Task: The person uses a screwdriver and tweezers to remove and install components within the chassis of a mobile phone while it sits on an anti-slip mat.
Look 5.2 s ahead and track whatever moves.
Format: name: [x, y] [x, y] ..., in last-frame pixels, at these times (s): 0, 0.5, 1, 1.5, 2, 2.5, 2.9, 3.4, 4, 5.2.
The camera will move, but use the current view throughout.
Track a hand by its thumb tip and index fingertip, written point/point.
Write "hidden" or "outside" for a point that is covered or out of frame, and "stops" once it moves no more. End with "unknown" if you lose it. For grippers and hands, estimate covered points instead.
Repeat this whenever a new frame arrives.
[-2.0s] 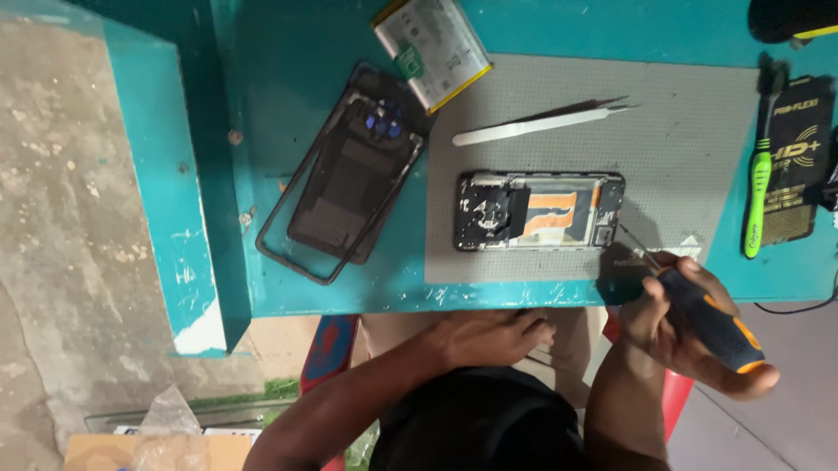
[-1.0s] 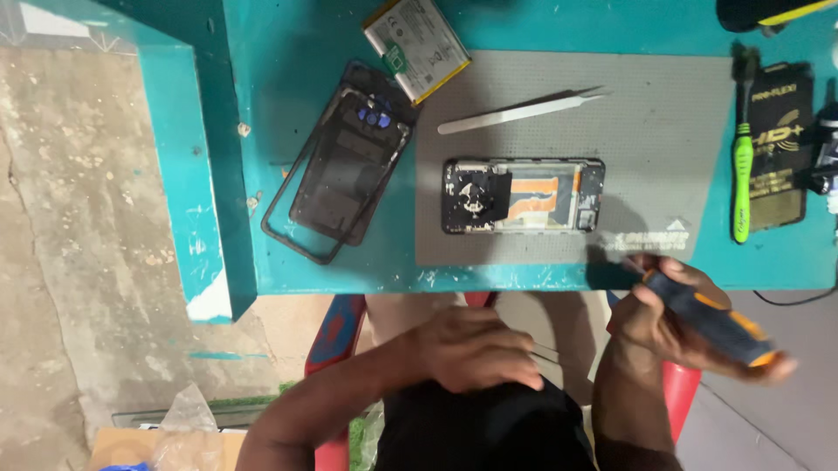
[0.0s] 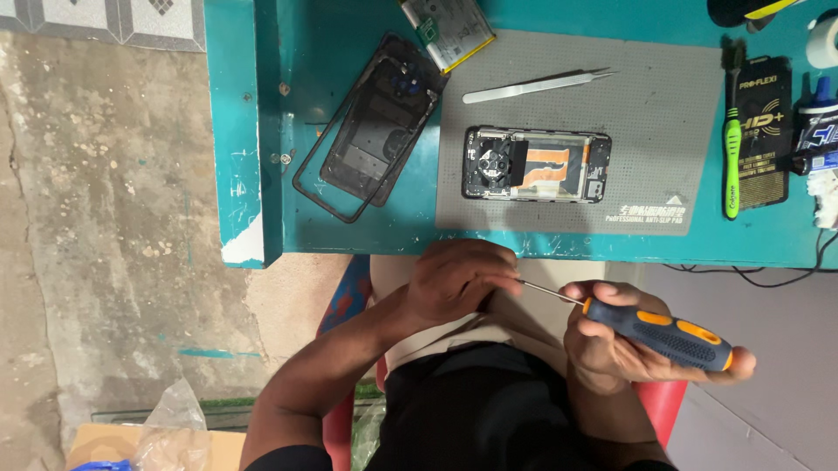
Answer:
black and orange screwdriver: [635, 327] [636, 331] [633, 330] [639, 329] [622, 260] [590, 90] [585, 94] [583, 96] [569, 98] [547, 100]
left hand: [516, 286]/[511, 270] [514, 282]/[511, 270] [512, 283]/[511, 271] [516, 276]/[516, 274] [524, 240]/[517, 223] [461, 164]/[498, 123] [465, 163]/[496, 134] [466, 169]/[497, 132] [467, 166]/[492, 137] [487, 190]/[489, 166]
right hand: [716, 370]/[698, 327] [755, 361]/[637, 301] [589, 320]/[654, 312] [586, 323]/[725, 354] [573, 246]/[716, 278] [552, 118]/[666, 72] [544, 117]/[645, 64] [545, 124]/[642, 72] [526, 124]/[626, 71] [489, 131]/[582, 71]

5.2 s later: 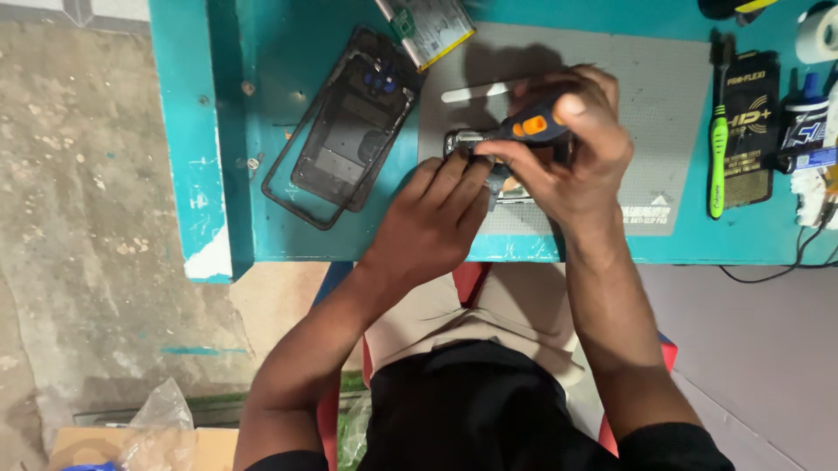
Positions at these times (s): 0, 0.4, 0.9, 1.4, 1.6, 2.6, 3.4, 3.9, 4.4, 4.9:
black and orange screwdriver: [530, 126] [517, 130] [528, 144] [519, 138] [522, 126] [528, 109] [526, 107] [521, 108] [529, 108] [532, 104]
left hand: [475, 210]/[477, 187] [471, 210]/[479, 188] [468, 204]/[483, 182] [466, 201]/[486, 179] [470, 198]/[485, 181] [480, 198]/[483, 179] [483, 192]/[483, 177] stops
right hand: [475, 153]/[561, 101] [486, 153]/[541, 108] [485, 157]/[532, 123] [489, 158]/[528, 117] [489, 149]/[534, 106] [504, 133]/[548, 81] [481, 140]/[541, 80] [487, 134]/[538, 75] [504, 132]/[544, 77] [480, 144]/[554, 81]

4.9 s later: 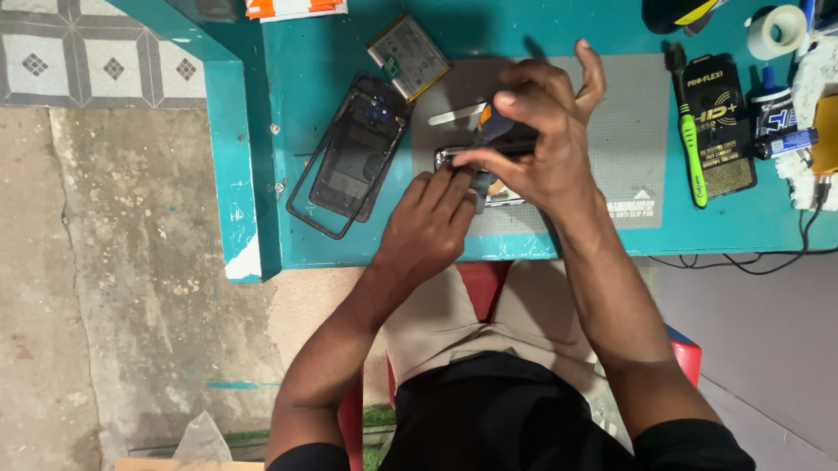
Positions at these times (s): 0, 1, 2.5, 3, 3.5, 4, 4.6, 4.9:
black and orange screwdriver: [491, 126] [483, 135] [482, 129] [483, 116] [475, 127] [483, 124] [584, 121] [662, 174]
black motherboard cover plate: [456, 161] [456, 161] [456, 161] [456, 161] [456, 161] [462, 181] [468, 202] [462, 186]
left hand: [466, 204]/[465, 193] [463, 200]/[462, 193] [463, 205]/[459, 195] [463, 202]/[461, 190] [459, 204]/[459, 191] [459, 205]/[463, 189] [429, 198]/[455, 184] [424, 179]/[437, 157]
right hand: [457, 166]/[499, 103] [462, 150]/[482, 104] [461, 149]/[483, 105] [445, 158]/[491, 88] [458, 146]/[483, 105] [439, 159]/[486, 94] [514, 139]/[634, 97] [604, 169]/[738, 162]

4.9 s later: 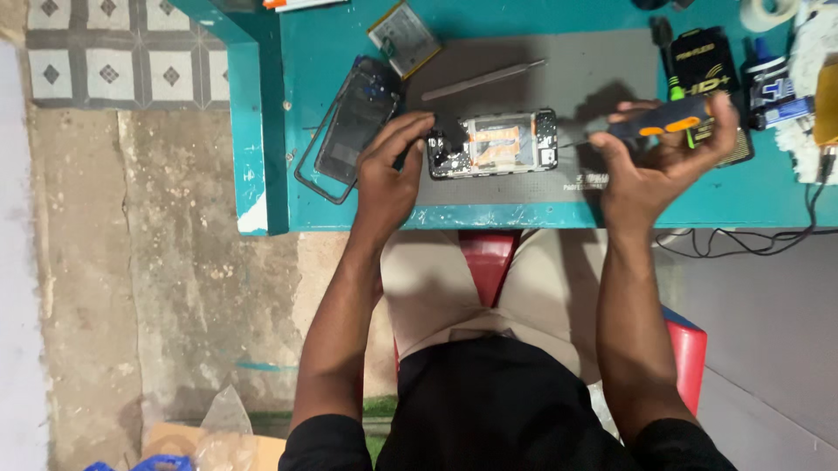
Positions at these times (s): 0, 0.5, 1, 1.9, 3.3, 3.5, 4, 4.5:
hollow phone bezel frame: [347, 136] [347, 136] [347, 136] [355, 124] [290, 114] [280, 112] [254, 119] [362, 80]
left hand: [420, 142]/[430, 120] [420, 144]/[441, 117] [431, 146]/[455, 123] [374, 164]/[325, 109] [292, 112]/[267, 83] [281, 111]/[260, 82] [253, 113]/[232, 84] [379, 126]/[325, 83]
right hand: [590, 130]/[714, 105] [609, 145]/[720, 111] [605, 144]/[722, 103] [608, 136]/[714, 106] [610, 142]/[712, 107] [607, 141]/[709, 106] [605, 145]/[708, 106] [601, 149]/[702, 110]

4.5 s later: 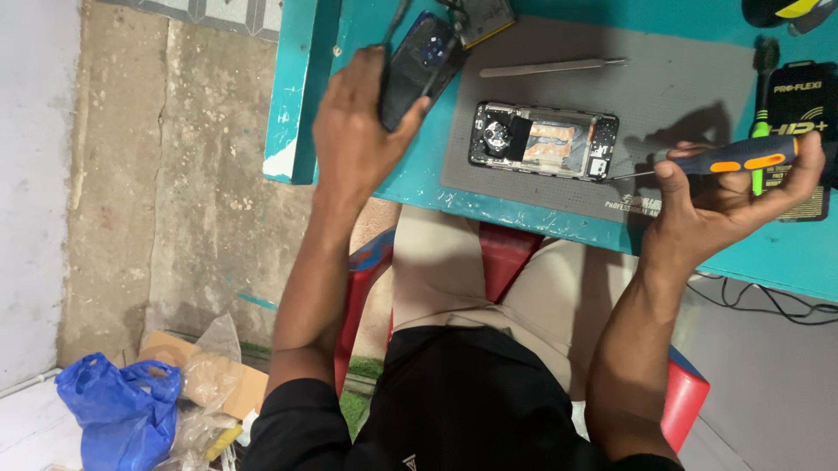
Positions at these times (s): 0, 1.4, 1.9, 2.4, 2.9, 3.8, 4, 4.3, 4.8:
black and orange screwdriver: [716, 160] [713, 165] [772, 213] [758, 206] [753, 209] [754, 212] [755, 212] [743, 210] [715, 212]
hollow phone bezel frame: [416, 52] [413, 82] [422, 86] stops
left hand: [423, 105]/[377, 48] [417, 123]/[382, 60] [453, 129]/[450, 108] [642, 97]/[657, 99] [648, 91]/[647, 91] [564, 138]/[570, 128] [552, 178]/[562, 168] [569, 195]/[585, 182] [573, 194]/[585, 165]
right hand: [656, 178]/[785, 161] [653, 178]/[783, 159] [726, 192]/outside [714, 189]/outside [708, 191]/[836, 228] [713, 192]/outside [712, 192]/outside [701, 192]/[829, 225] [663, 200]/[795, 226]

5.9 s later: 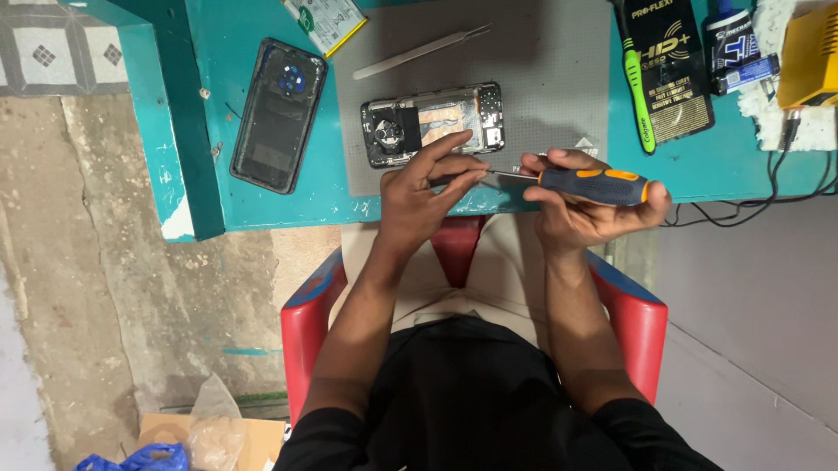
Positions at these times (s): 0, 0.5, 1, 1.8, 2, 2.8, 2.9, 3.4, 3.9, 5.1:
black and orange screwdriver: [579, 183] [578, 182] [575, 179] [578, 116] [569, 116] [564, 105] [562, 105] [566, 98] [564, 102] [555, 97]
left hand: [480, 176]/[466, 130] [479, 173]/[472, 132] [481, 174]/[475, 132] [475, 133]/[498, 79] [473, 133]/[494, 80] [471, 132]/[484, 72] [470, 133]/[483, 70] [466, 135]/[477, 65] [468, 134]/[479, 65] [464, 130]/[482, 73]
right hand: [532, 188]/[649, 182] [532, 187]/[649, 183] [534, 175]/[640, 169] [539, 123]/[641, 105] [533, 122]/[629, 103] [530, 115]/[618, 85] [530, 115]/[618, 85] [529, 111]/[622, 77] [528, 113]/[618, 81] [520, 112]/[598, 68]

